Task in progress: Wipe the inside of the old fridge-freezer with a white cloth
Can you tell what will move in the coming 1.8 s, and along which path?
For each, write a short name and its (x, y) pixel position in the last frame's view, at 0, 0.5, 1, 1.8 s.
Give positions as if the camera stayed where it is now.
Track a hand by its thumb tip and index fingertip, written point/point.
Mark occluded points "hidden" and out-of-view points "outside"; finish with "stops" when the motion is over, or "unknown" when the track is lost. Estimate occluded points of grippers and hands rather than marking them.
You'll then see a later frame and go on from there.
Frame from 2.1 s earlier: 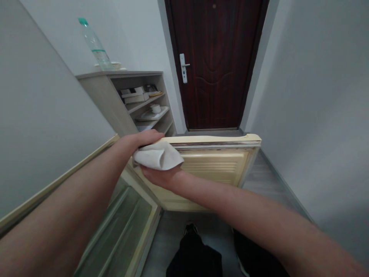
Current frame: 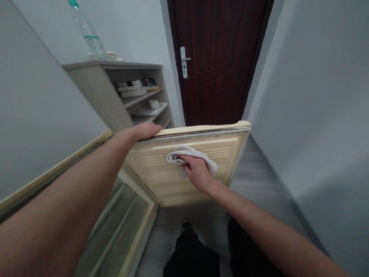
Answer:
white cloth: (191, 158) (144, 163) (224, 195) (216, 176)
right hand: (184, 163)/(173, 155) (129, 169)/(120, 163) (215, 203)/(204, 195) (208, 180)/(202, 174)

